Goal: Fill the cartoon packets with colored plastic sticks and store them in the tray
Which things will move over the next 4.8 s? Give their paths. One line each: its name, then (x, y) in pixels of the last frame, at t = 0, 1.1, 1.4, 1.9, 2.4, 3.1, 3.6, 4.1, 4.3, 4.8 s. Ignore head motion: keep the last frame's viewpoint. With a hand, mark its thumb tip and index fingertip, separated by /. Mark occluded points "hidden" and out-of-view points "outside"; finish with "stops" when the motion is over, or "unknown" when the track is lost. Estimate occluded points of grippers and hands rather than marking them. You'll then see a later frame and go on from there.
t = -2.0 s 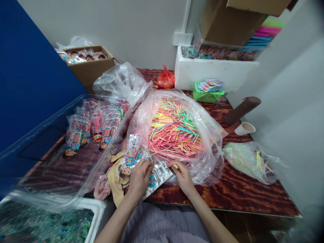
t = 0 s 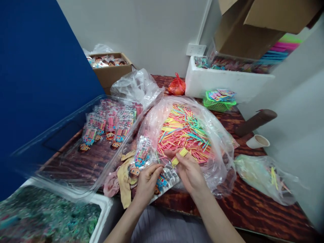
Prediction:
cartoon packet: (158, 182) (144, 167) (145, 167) (144, 169) (146, 180) (141, 154) (139, 153) (140, 154) stops
bunch of yellow plastic sticks: (179, 157) (147, 161) (149, 163) (149, 164) (150, 170) (143, 152) stops
single yellow plastic stick: hidden hidden hidden (171, 152) (149, 165) hidden hidden hidden hidden hidden
bunch of yellow plastic sticks: hidden hidden hidden hidden hidden hidden hidden (182, 110) (180, 127) (182, 168)
left hand: (162, 167)/(166, 167) (148, 167)/(150, 167) (149, 168)/(149, 171) (147, 168)/(146, 175) (151, 171)/(154, 174) (142, 155)/(141, 148) (141, 155)/(137, 144) (139, 158)/(138, 146) (144, 158)/(143, 146) (186, 180)/(184, 159)
right hand: (176, 154)/(173, 154) (170, 146)/(166, 145) (174, 146)/(171, 145) (171, 152)/(172, 142) (155, 167)/(151, 163) (167, 130)/(166, 131) (169, 128)/(168, 128) (180, 115)/(179, 117) (177, 131)/(178, 135) (179, 169)/(176, 162)

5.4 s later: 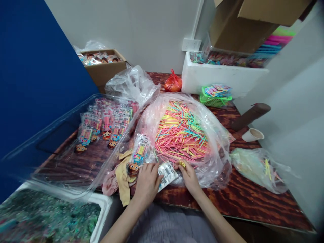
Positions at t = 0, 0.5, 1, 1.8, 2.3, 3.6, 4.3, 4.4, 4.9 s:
cartoon packet: (160, 178) (162, 176) (160, 178) (157, 176) (158, 177) (148, 175) (153, 182) (154, 180) (152, 184)
bunch of yellow plastic sticks: (182, 164) (181, 163) (176, 150) (183, 145) (188, 155) (184, 167) (183, 168) (183, 167) (186, 160)
left hand: (161, 174)/(161, 164) (163, 173)/(161, 168) (161, 169)/(162, 169) (156, 166)/(158, 169) (156, 166)/(159, 162) (148, 158)/(146, 165) (158, 165)/(158, 165) (158, 166)/(158, 166) (155, 169)/(155, 168)
right hand: (179, 164)/(176, 166) (177, 164)/(174, 166) (178, 152)/(173, 153) (183, 147)/(181, 150) (182, 158)/(181, 154) (180, 167)/(177, 167) (179, 167)/(177, 169) (179, 167)/(176, 169) (184, 157)/(182, 156)

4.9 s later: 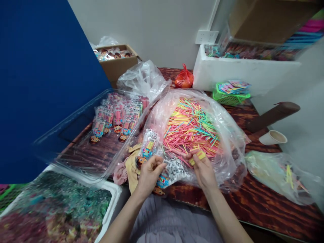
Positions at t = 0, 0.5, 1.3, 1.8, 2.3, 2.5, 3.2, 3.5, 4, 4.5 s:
cartoon packet: (161, 178) (163, 178) (158, 174) (147, 160) (148, 148) (149, 147) (147, 148) (144, 152) stops
bunch of yellow plastic sticks: (197, 158) (179, 146) (160, 167) (146, 152) (148, 145) (149, 144) (147, 148) stops
bunch of yellow plastic sticks: hidden hidden hidden hidden hidden hidden (193, 140) (193, 160) (193, 165) (193, 166)
left hand: (164, 164)/(164, 164) (166, 163)/(167, 168) (156, 163)/(159, 160) (145, 153)/(147, 151) (146, 141)/(147, 141) (145, 142)/(145, 138) (154, 150)/(153, 140) (189, 168)/(190, 151) (171, 163)/(171, 153) (166, 161)/(168, 163)
right hand: (194, 154)/(192, 154) (180, 138)/(178, 140) (163, 159)/(158, 155) (149, 158)/(142, 154) (181, 118)/(179, 119) (180, 118)/(179, 120) (189, 140)/(187, 140) (190, 161)/(187, 161) (190, 165)/(187, 167) (189, 165)/(186, 167)

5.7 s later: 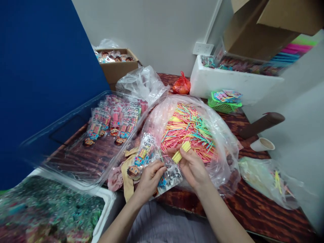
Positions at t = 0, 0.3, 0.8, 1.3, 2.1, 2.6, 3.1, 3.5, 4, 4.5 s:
cartoon packet: (160, 180) (161, 180) (160, 176) (162, 176) (163, 178) (148, 177) (140, 156) (143, 153) hidden hidden
bunch of yellow plastic sticks: (181, 152) (178, 155) (166, 164) (167, 166) (168, 170) (154, 163) (142, 156) (145, 152) (145, 150) (143, 154)
left hand: (166, 167)/(167, 174) (165, 166)/(167, 170) (161, 165)/(164, 162) (162, 167)/(164, 163) (163, 170)/(166, 167) (156, 168)/(158, 167) (137, 157)/(139, 157) (143, 146)/(141, 145) (140, 144)/(139, 139) (146, 157)/(139, 138)
right hand: (180, 148)/(178, 149) (174, 153)/(170, 153) (173, 163)/(170, 153) (197, 173)/(193, 175) (186, 153)/(188, 149) (158, 168)/(153, 165) (163, 152)/(164, 151) (146, 153)/(151, 146) (140, 158)/(145, 146) (146, 157)/(147, 142)

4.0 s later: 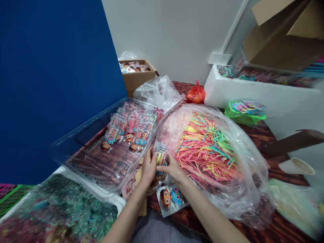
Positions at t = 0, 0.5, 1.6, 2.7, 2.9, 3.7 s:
stack of filled cartoon packets: (160, 163) (161, 164) (140, 160) (130, 134) stops
bunch of yellow plastic sticks: (160, 159) (160, 164) (139, 157) (131, 132) stops
left hand: (156, 153)/(154, 147) (163, 168)/(156, 146) (141, 161)/(140, 144) (129, 132)/(122, 121) (133, 140)/(123, 128) (134, 140)/(126, 126)
right hand: (157, 168)/(160, 155) (164, 168)/(165, 152) (153, 175)/(156, 148) (146, 159)/(141, 160) (146, 161)/(141, 162) (151, 174)/(146, 173)

